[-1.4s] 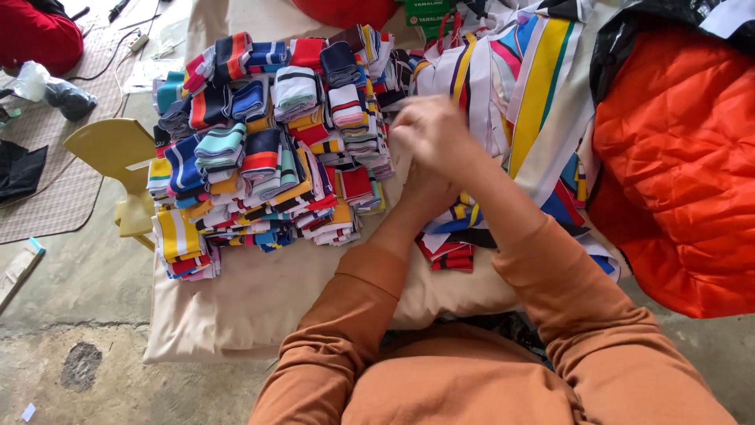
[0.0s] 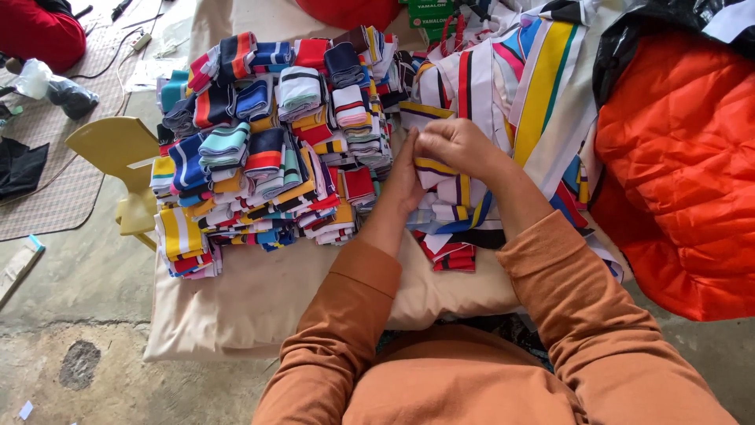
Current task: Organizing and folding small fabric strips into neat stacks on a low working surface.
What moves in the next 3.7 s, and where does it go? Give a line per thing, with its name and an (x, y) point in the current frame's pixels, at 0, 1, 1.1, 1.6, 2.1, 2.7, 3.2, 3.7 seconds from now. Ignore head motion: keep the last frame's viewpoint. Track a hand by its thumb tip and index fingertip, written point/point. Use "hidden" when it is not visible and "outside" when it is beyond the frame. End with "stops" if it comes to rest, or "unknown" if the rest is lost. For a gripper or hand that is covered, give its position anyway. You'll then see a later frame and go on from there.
white fabric strip with yellow and navy stripes: (434, 168) (430, 148) (432, 148) (449, 134) (443, 144) (444, 151) (437, 160) (435, 160)
left hand: (411, 125)/(439, 132) (419, 133)/(420, 120) (421, 134)/(422, 120) (431, 144)/(438, 126) (439, 144)/(447, 148) (439, 137)/(448, 145) (418, 130)/(436, 135) (407, 123)/(430, 124)
right hand: (418, 133)/(414, 150) (448, 100)/(420, 135) (446, 99)/(423, 120) (457, 88)/(454, 87) (437, 108)/(436, 106) (440, 110)/(437, 105) (430, 132)/(422, 119) (434, 136)/(417, 120)

